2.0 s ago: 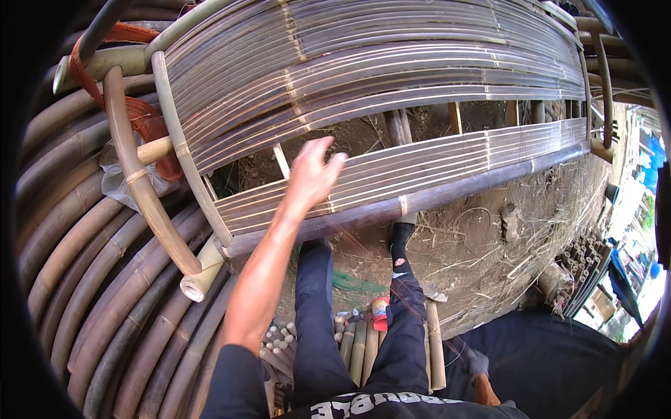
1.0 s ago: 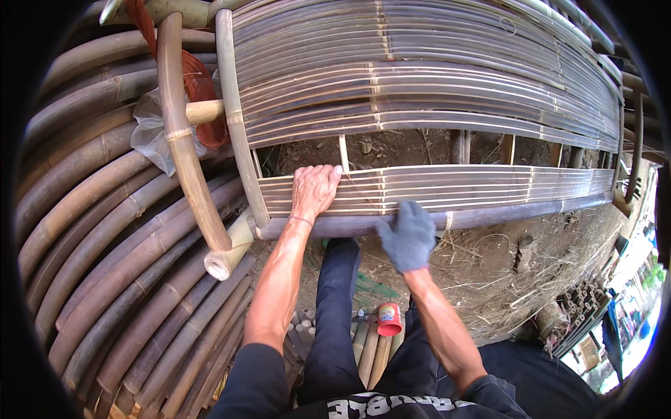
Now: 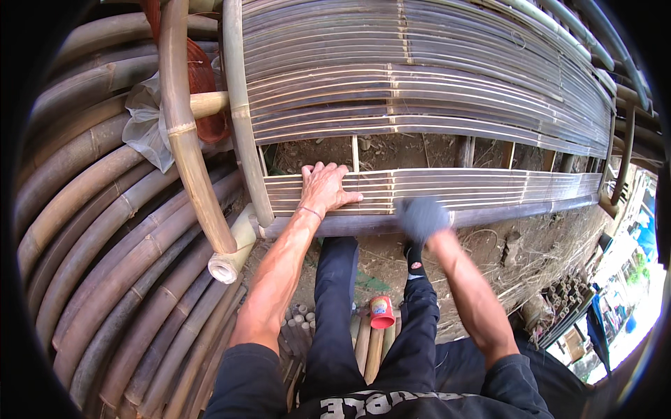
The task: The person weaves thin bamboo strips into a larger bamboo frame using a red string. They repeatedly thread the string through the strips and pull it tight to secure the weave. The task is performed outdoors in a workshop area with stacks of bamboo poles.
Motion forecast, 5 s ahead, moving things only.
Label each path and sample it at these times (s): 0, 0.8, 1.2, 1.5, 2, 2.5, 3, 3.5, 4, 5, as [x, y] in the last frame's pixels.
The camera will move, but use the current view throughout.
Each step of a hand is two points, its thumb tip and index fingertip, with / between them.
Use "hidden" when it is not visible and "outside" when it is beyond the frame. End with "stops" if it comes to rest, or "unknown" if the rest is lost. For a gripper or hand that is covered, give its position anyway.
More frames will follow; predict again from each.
long thin bamboo strip: [477, 131] [477, 131] [476, 142] [479, 169] [465, 161] [464, 164] [471, 166] stops
thin red string: [383, 199] [378, 198] [409, 213] [431, 224] [478, 248] [412, 155] [356, 159] [358, 180] [403, 251] [364, 181]
left hand: [358, 201]/[341, 176] [343, 174]/[330, 152] [325, 158]/[317, 148] [325, 166]/[317, 165] [343, 178]/[326, 154] [317, 164]/[312, 165] [343, 156]/[341, 149] [358, 191]/[357, 193] [339, 157]/[338, 154] [343, 199]/[344, 161]
right hand: [395, 196]/[400, 205] [404, 213]/[403, 221] [460, 132]/[450, 142] [456, 159]/[445, 167] [513, 265]/[507, 270] [475, 159]/[476, 156] [363, 162]/[365, 162] [368, 189]/[365, 180] [467, 369]/[467, 366] [367, 193]/[380, 194]

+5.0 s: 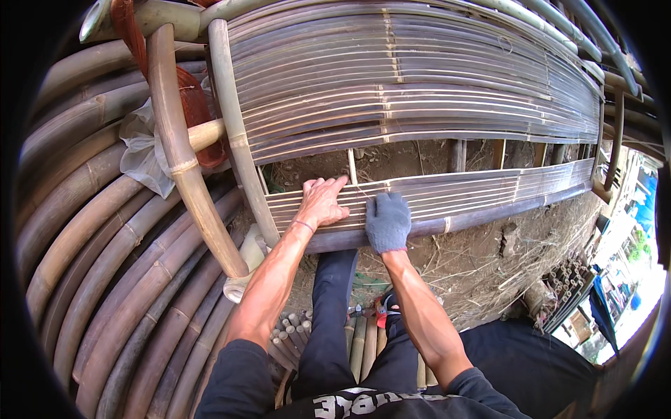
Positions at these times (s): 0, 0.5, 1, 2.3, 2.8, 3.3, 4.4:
thin red string: [364, 193] [375, 171] [376, 205] hidden hidden hidden hidden
thin red string: hidden hidden hidden [508, 212] [506, 215] [565, 191] [559, 197]
left hand: [344, 212]/[343, 175] [355, 211]/[345, 185] [358, 212]/[343, 186] [480, 169]/[472, 168] [481, 186]/[473, 167] [477, 183]/[471, 166] [490, 169]/[472, 167]
right hand: [367, 204]/[379, 205] [413, 165]/[401, 177] [380, 220]/[385, 231] [517, 217]/[511, 215] [510, 225]/[508, 230] [567, 182]/[557, 185] [574, 206]/[570, 210]

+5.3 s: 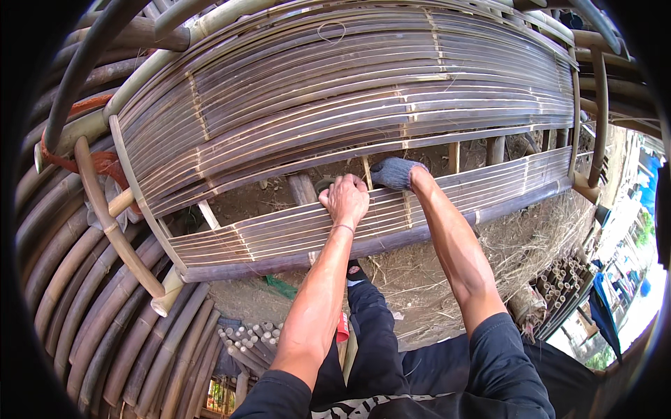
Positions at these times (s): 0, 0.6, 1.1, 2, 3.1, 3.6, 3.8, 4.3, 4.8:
thin red string: [370, 183] [369, 175] [368, 192] [413, 235] [374, 196] [393, 181] [382, 180] [402, 178] [366, 210]
left hand: [358, 183]/[354, 182] [357, 181]/[357, 183] [359, 190]/[359, 191] [356, 185]/[355, 185] [370, 218]/[357, 184] stops
right hand: [370, 178]/[372, 179] [382, 162]/[388, 168] [411, 213]/[440, 194] [533, 334]/[526, 350] [384, 207]/[391, 211] [420, 169]/[404, 174] [399, 166]/[394, 179] [443, 184]/[432, 203] [361, 224]/[367, 226]

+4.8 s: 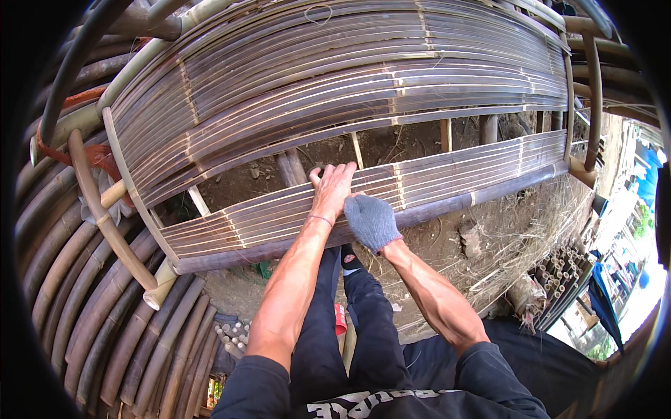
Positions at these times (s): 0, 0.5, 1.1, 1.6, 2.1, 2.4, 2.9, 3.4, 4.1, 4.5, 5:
thin red string: [356, 193] [406, 224] hidden hidden hidden hidden hidden hidden hidden hidden hidden
thin red string: hidden hidden [466, 225] [468, 221] [453, 214] [466, 184] [428, 143] [441, 155] [489, 209] [461, 209] [438, 158]
left hand: [360, 197]/[352, 165] [354, 199]/[342, 164] [415, 189]/[428, 177] [452, 215]/[456, 210] [441, 216]/[445, 210] [423, 146]/[419, 148] [421, 143]/[419, 131] [436, 155]/[431, 160] [431, 145]/[423, 148] [428, 154]/[414, 155] [426, 160]/[419, 152]
right hand: [351, 206]/[358, 210] [427, 237]/[420, 237] [432, 328]/[426, 337] [464, 243]/[477, 213] [438, 229]/[434, 227] [523, 231]/[519, 231] [436, 147]/[436, 148] [450, 160]/[447, 143] [538, 299]/[538, 301] [531, 338]/[530, 339] [450, 172]/[458, 162]

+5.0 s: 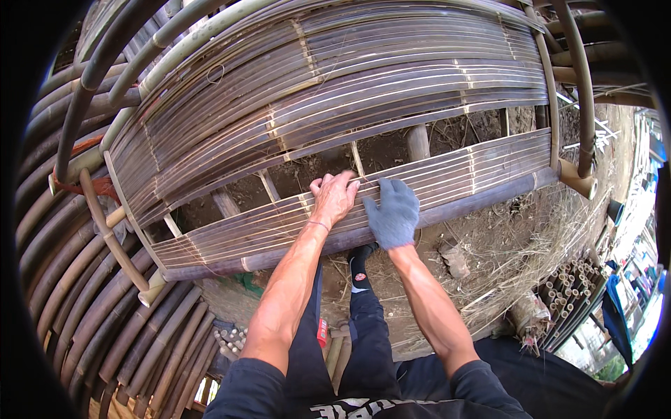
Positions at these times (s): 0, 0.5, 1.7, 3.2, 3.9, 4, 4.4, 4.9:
thin red string: [365, 182] [377, 172] [414, 237] hidden hidden hidden hidden hidden
thin red string: hidden hidden hidden [513, 137] [506, 123] [502, 123] [504, 205] hidden
left hand: [356, 185]/[353, 175] [359, 183]/[357, 177] [358, 199]/[344, 175] [497, 170]/[480, 142] [484, 131]/[475, 137] [486, 134]/[478, 138] [531, 167]/[527, 178] [512, 219]/[516, 183]
right hand: [373, 197]/[385, 184] [402, 166]/[390, 163] [451, 296]/[456, 295] [526, 124]/[521, 129] [528, 132]/[525, 133] [519, 142]/[515, 138] [534, 216]/[533, 216] [558, 174]/[554, 178]

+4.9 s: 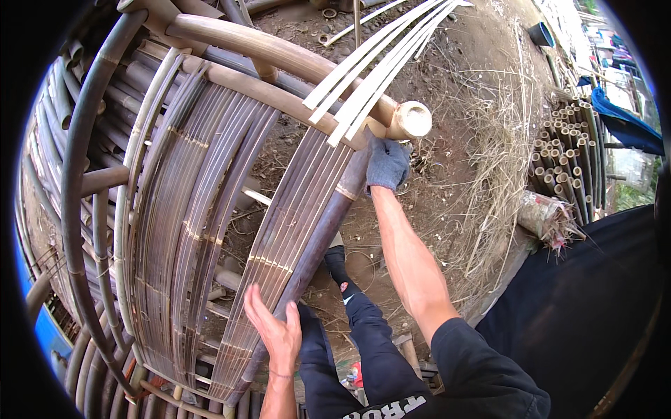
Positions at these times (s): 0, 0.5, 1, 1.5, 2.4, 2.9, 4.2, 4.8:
thin red string: [386, 141] [386, 154] [363, 193] [355, 340] outside outside outside outside
left hand: [290, 304]/[260, 285] [390, 167]/[384, 167] [366, 209]/[374, 213] [302, 409]/[307, 418] outside outside outside outside
right hand: [374, 139]/[380, 142] [383, 177]/[388, 174] [389, 217]/[362, 220] [378, 276]/[365, 279] outside outside outside outside

